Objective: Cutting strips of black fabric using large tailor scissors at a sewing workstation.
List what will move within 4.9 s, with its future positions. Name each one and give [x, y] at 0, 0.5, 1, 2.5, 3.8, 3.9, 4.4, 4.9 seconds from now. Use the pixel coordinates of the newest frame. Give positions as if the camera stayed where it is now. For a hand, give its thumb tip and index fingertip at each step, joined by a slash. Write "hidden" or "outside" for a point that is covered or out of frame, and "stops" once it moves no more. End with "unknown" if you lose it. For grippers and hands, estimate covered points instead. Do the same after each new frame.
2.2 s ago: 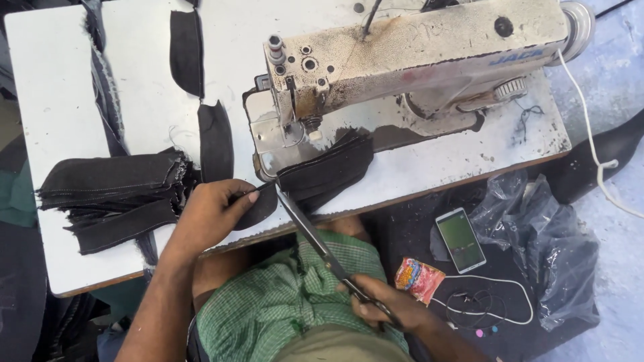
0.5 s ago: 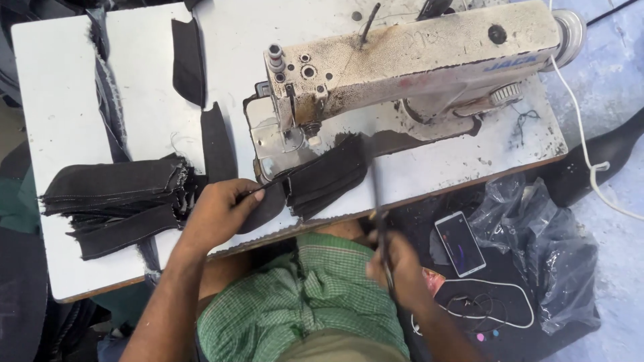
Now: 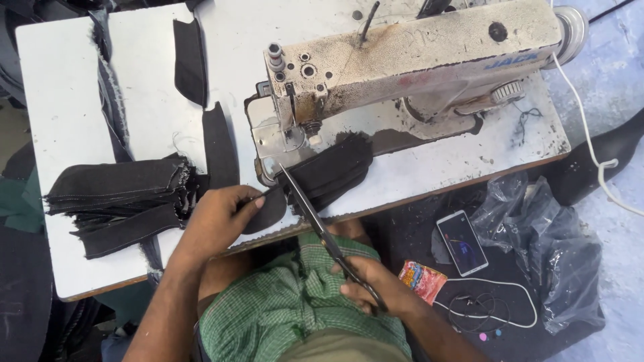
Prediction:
large tailor scissors: [327, 239] [384, 190] [416, 133] [435, 149] [328, 216] [341, 208] [433, 120] [354, 236]
chain of stitched black fabric strips: [220, 149] [246, 171] [207, 149] [229, 207] [239, 157] [250, 159] [200, 136] [195, 135]
left hand: [262, 203]/[261, 196] [281, 269]/[265, 256] [261, 197]/[259, 192] [249, 262]/[243, 257] [307, 247]/[303, 248] [308, 258]/[309, 245] [264, 226]/[264, 219] [259, 197]/[258, 193]
right hand: [342, 292]/[333, 273] [356, 262]/[364, 228] [376, 172]/[401, 157] [386, 206]/[406, 179] [321, 282]/[325, 246] [323, 265]/[331, 232] [384, 165]/[410, 144] [366, 287]/[365, 254]

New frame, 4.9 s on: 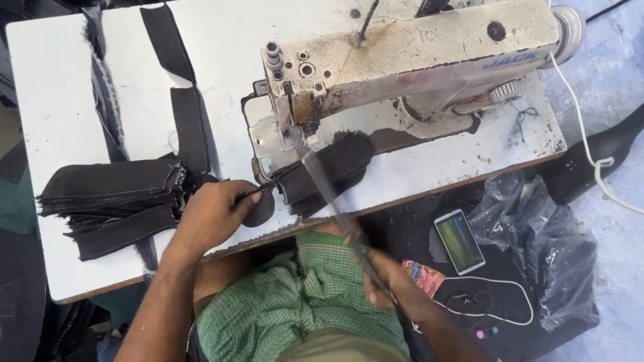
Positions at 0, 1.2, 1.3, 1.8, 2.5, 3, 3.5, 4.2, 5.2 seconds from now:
large tailor scissors: [352, 236] [362, 214] [364, 214] [364, 211] [320, 251] [309, 239] [335, 223] [379, 207] [437, 162]
chain of stitched black fabric strips: [191, 136] [214, 133] [214, 133] [214, 133] [212, 184] [232, 170] [219, 180] [209, 201] [221, 164]
left hand: [257, 198]/[256, 194] [326, 218]/[289, 161] [325, 212]/[290, 161] [319, 213]/[287, 154] [288, 259]/[257, 273] [305, 259]/[283, 263] [276, 284]/[267, 276] [252, 273]/[241, 268] [269, 269]/[261, 262]
right hand: [365, 288]/[364, 254] [370, 250]/[355, 247] [369, 253]/[359, 245] [368, 251]/[358, 243] [315, 303]/[320, 259] [303, 287]/[307, 249] [314, 277]/[326, 236] [341, 269]/[355, 231] [389, 206]/[412, 184]

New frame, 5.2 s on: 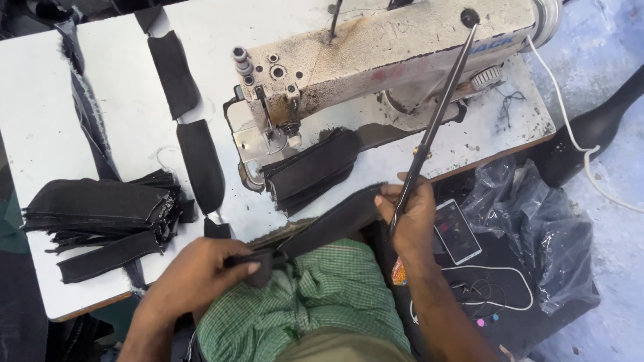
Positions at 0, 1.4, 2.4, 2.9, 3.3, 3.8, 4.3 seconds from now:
large tailor scissors: [422, 153] [315, 241] [393, 165] [431, 128] [393, 155] [326, 266] [321, 240]
chain of stitched black fabric strips: [201, 169] [195, 158] [192, 160] [195, 163] [196, 154] [194, 157] [194, 166]
left hand: [257, 271]/[250, 264] [244, 205]/[242, 200] [253, 297]/[243, 282] [241, 222]/[237, 217] [248, 197]/[244, 194] [246, 202]/[244, 198] [249, 226]/[249, 222]
right hand: [377, 200]/[399, 177] [330, 293]/[324, 273] [355, 216]/[373, 189] [375, 169]/[405, 149] [364, 185]/[392, 166] [351, 312]/[332, 289] [329, 295]/[327, 260]

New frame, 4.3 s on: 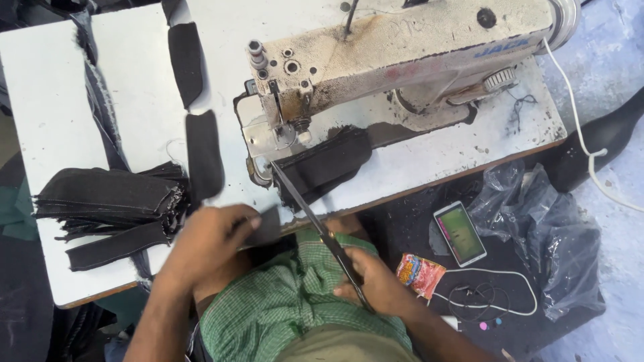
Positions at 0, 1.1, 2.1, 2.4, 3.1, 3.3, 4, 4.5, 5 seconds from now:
large tailor scissors: [327, 237] [403, 134] [342, 148] [345, 146] [350, 146] [353, 155] [326, 242] [344, 248] [328, 249]
chain of stitched black fabric strips: [204, 159] [225, 159] [229, 120] [214, 128] [229, 142] stops
left hand: [257, 221]/[257, 216] [288, 178]/[277, 180] [269, 202]/[263, 203] [261, 207]/[253, 206] [264, 199]/[259, 198] stops
right hand: [334, 292]/[333, 258] [366, 160]/[397, 145] [335, 177]/[359, 157] [336, 176]/[361, 154] [335, 176]/[360, 153] [335, 186]/[357, 160] [333, 297]/[330, 262] [359, 308]/[346, 270] [353, 297]/[334, 276]

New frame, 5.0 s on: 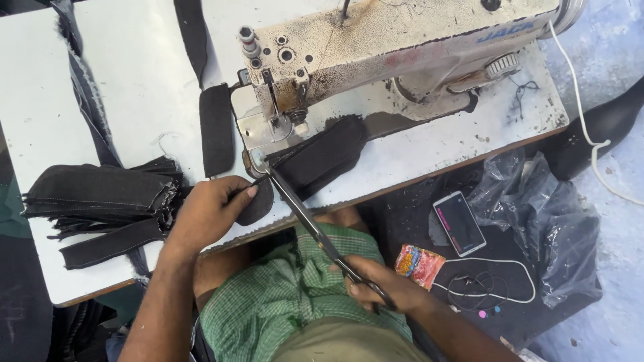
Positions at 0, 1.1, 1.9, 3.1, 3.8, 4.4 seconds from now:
large tailor scissors: [324, 241] [439, 131] [332, 252] [406, 149] [386, 163] [320, 230]
chain of stitched black fabric strips: [216, 133] [201, 171] [214, 140] [200, 172] [189, 155] [191, 157]
left hand: [254, 192]/[251, 193] [272, 268]/[265, 256] [245, 181]/[244, 174] [259, 274]/[253, 266] [244, 189]/[243, 188] [246, 195]/[245, 195]
right hand: [350, 289]/[331, 268] [387, 185]/[410, 156] [357, 305]/[339, 276] [368, 202]/[385, 174] [359, 205]/[379, 182] [340, 273]/[326, 261]

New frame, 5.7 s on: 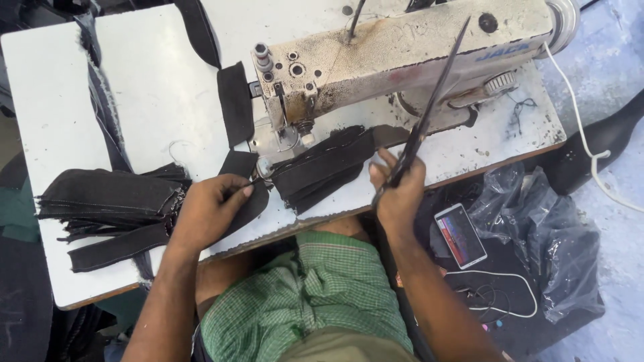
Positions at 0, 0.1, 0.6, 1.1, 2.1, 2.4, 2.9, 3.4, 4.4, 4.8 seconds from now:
large tailor scissors: [417, 136] [411, 157] [322, 250] [331, 204] [333, 158] [331, 157] [338, 157] [354, 218] [343, 202] [431, 150]
chain of stitched black fabric strips: [238, 121] [239, 120] [240, 118] [249, 180] [238, 104] [238, 99] [224, 142] [220, 154] [238, 188] [231, 168]
left hand: [251, 191]/[248, 184] [250, 192]/[248, 185] [251, 192]/[249, 185] [303, 250]/[300, 248] [298, 168]/[292, 164] [302, 170]/[290, 159] [266, 207]/[254, 204] [264, 195]/[263, 190] [306, 257]/[298, 257] [288, 285]/[273, 271]
right hand: [374, 169]/[401, 156] [373, 197]/[394, 180] [346, 301]/[327, 276] [320, 268]/[327, 231] [337, 170]/[358, 148] [337, 174]/[352, 152] [337, 175]/[359, 151] [354, 278]/[351, 238] [328, 263]/[334, 224] [379, 211]/[394, 178]

